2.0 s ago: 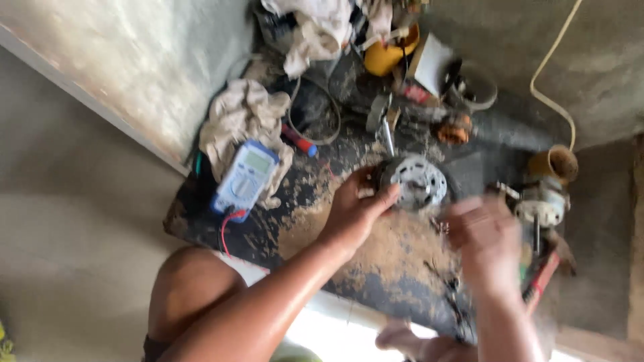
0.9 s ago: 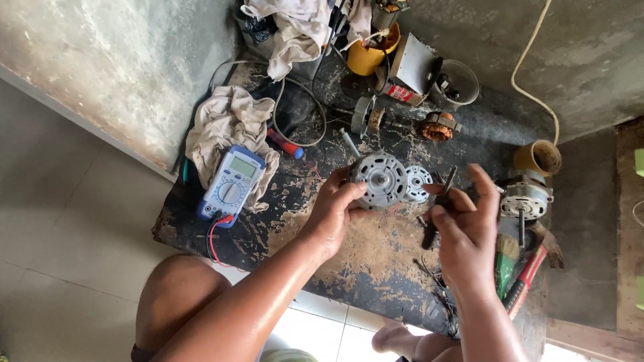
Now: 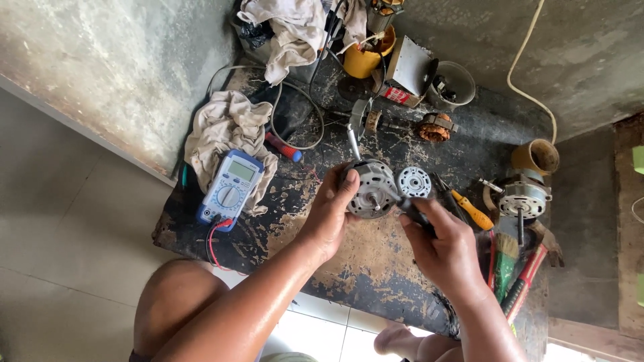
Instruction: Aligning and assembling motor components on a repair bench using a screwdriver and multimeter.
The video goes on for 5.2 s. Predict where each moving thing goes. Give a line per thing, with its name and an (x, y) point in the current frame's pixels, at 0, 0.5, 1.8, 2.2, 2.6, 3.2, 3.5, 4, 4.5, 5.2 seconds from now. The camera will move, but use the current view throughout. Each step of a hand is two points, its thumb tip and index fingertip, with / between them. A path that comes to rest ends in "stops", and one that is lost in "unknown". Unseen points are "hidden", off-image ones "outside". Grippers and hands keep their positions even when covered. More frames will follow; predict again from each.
black-handled screwdriver: (408, 206) (449, 198) (452, 205) (388, 215) (447, 195) (408, 205) (404, 206) (399, 213) (392, 214) (447, 201)
right hand: (403, 223)/(404, 208) (434, 206)/(432, 203) (429, 209)/(410, 212) (380, 237)/(371, 239) (423, 205)/(406, 216) (408, 218)/(416, 219) (406, 213)/(413, 215) (391, 225)/(396, 234) (385, 237)/(389, 243) (423, 206)/(408, 223)

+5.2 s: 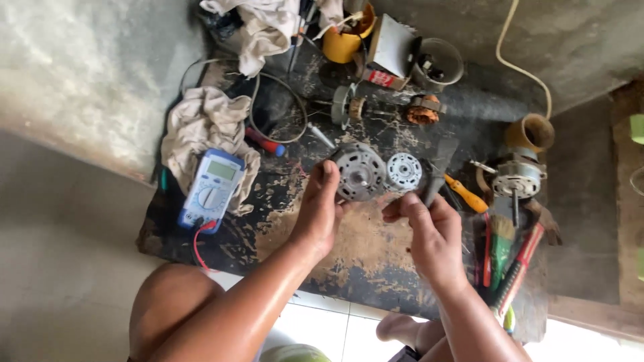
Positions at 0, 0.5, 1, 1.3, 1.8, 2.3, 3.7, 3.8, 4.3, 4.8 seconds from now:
silver fan motor with shaft: (358, 172) (353, 176) (354, 180) (349, 178) (351, 175) (355, 173) (356, 180) (360, 180) (360, 192) (350, 181)
black-handled screwdriver: (434, 188) (417, 192) (416, 189) (425, 183) (425, 186) (398, 200) (394, 197) (397, 195) (391, 207) (389, 195)
left hand: (326, 158)/(340, 160) (328, 160)/(341, 158) (345, 169)/(343, 160) (335, 166)/(335, 158) (325, 159)/(336, 161) (334, 168)/(336, 160) (376, 196)/(344, 165) (375, 199)/(345, 170) (372, 191)/(344, 178) (355, 196)/(338, 166)
right hand: (410, 195)/(395, 213) (397, 206)/(386, 217) (409, 196)/(415, 195) (409, 198)/(407, 205) (404, 193)/(391, 201) (385, 217)/(377, 213) (385, 199)/(391, 201) (390, 197)/(392, 201) (384, 209)/(383, 208) (369, 207)/(383, 212)

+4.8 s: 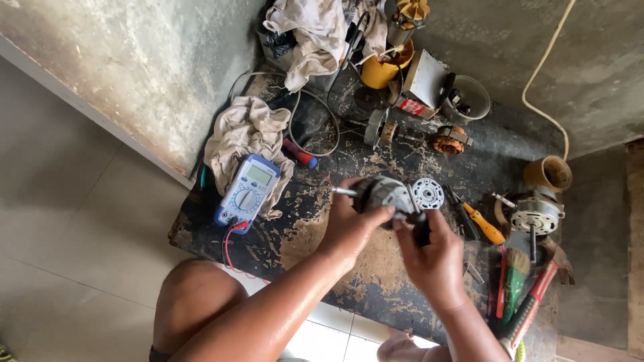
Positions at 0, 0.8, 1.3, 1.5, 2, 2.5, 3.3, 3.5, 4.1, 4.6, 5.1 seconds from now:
silver fan motor with shaft: (383, 199) (367, 173) (378, 165) (387, 173) (394, 183) (389, 193) (383, 197) (382, 205) (378, 225) (377, 226) (378, 232)
black-handled screwdriver: (419, 216) (449, 221) (428, 220) (506, 210) (489, 202) (433, 210) (421, 229) (409, 234) (399, 257) (387, 262) (401, 266)
left hand: (391, 214)/(373, 184) (379, 182)/(349, 165) (373, 170)/(360, 153) (378, 177)/(372, 158) (387, 187)/(371, 157) (395, 189)/(371, 166) (400, 206)/(371, 173) (397, 216)/(369, 177) (387, 247)/(376, 204) (381, 248)/(374, 206) (383, 252)/(371, 216)
right hand: (399, 226)/(411, 232) (432, 227)/(429, 221) (413, 233)/(418, 248) (448, 224)/(419, 234) (459, 213)/(443, 218) (423, 220)/(422, 221) (400, 230)/(399, 235) (397, 242)/(390, 247) (382, 250)/(383, 257) (381, 256)/(381, 258) (383, 253)/(377, 269)

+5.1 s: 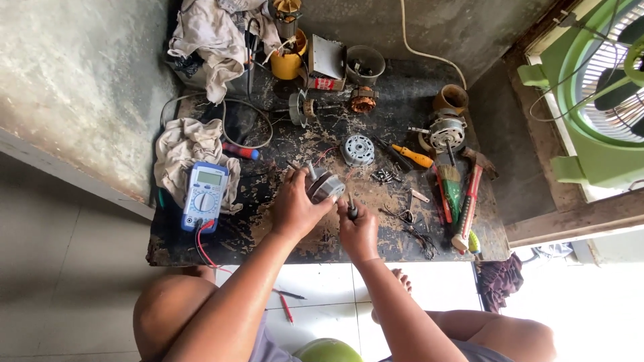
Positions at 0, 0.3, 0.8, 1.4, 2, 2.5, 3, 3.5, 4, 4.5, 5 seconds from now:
silver fan motor with shaft: (323, 187) (318, 183) (303, 178) (323, 182) (319, 196) (299, 188) (309, 183) (307, 179) (302, 176) (314, 198) (304, 200)
black-handled screwdriver: (352, 208) (347, 205) (362, 189) (371, 184) (357, 192) (387, 193) (339, 218) (347, 202) (365, 203) (355, 214) (338, 213)
left hand: (330, 199)/(312, 176) (325, 198)/(304, 174) (313, 196)/(284, 177) (323, 217)/(301, 168) (331, 215)/(300, 180) (299, 196)/(283, 175) (304, 201)/(289, 169) (304, 188)/(286, 164) (310, 188)/(281, 161) (328, 218)/(306, 184) (319, 211)/(294, 185)
right hand: (334, 204)/(336, 219) (336, 200)/(344, 214) (352, 194)/(352, 188) (349, 183)/(347, 191) (343, 194)/(350, 201) (373, 193)/(372, 201) (334, 217)/(336, 238) (338, 216)/(330, 223) (344, 217)/(337, 226) (337, 217)/(335, 216) (323, 218)/(324, 217)

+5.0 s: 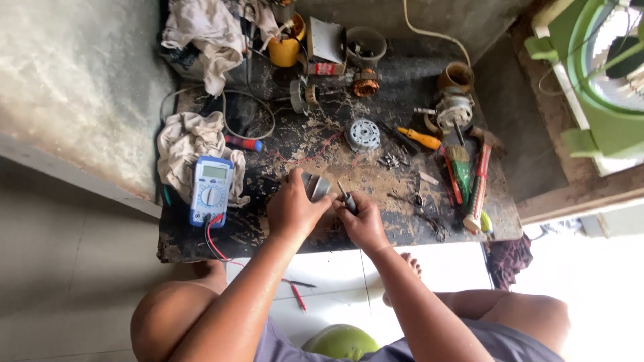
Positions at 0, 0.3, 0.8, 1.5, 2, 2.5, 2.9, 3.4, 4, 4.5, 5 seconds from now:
black-handled screwdriver: (348, 199) (348, 200) (348, 196) (348, 196) (344, 195) (341, 199) (341, 215) (369, 192) (338, 204) (345, 199) (371, 199)
left hand: (329, 198)/(302, 172) (336, 202)/(306, 172) (332, 205)/(306, 170) (333, 205)/(304, 169) (331, 203)/(302, 169) (332, 200)/(319, 163) (328, 201)/(321, 170) (325, 209)/(322, 174) stops
right hand: (333, 205)/(334, 204) (334, 206)/(334, 208) (336, 208)/(336, 210) (334, 207)/(334, 205) (334, 207)/(335, 207) (340, 212)/(344, 204) (336, 230)/(345, 233) (363, 207)/(358, 202) (332, 217)/(336, 222) (343, 211)/(333, 230) (358, 210)/(346, 217)

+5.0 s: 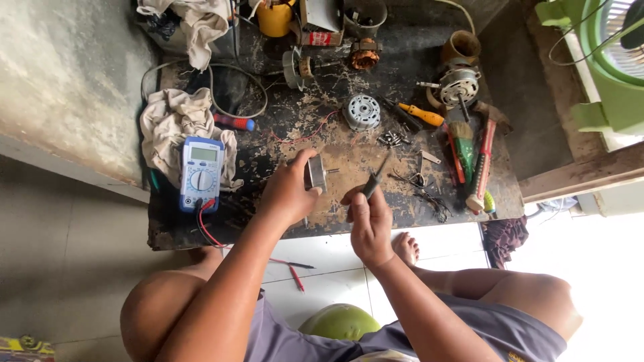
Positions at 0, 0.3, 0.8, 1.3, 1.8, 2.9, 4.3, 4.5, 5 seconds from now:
black-handled screwdriver: (373, 181) (350, 190) (351, 175) (352, 176) (355, 177) (355, 181) (354, 183) (353, 179) (350, 187)
right hand: (360, 193)/(346, 200) (342, 203)/(336, 215) (334, 172)/(334, 183) (334, 176)/(334, 182) (335, 176)/(336, 178) (333, 180)/(336, 178) (332, 182)/(335, 183) (333, 179)/(337, 181) (340, 196)/(344, 185)

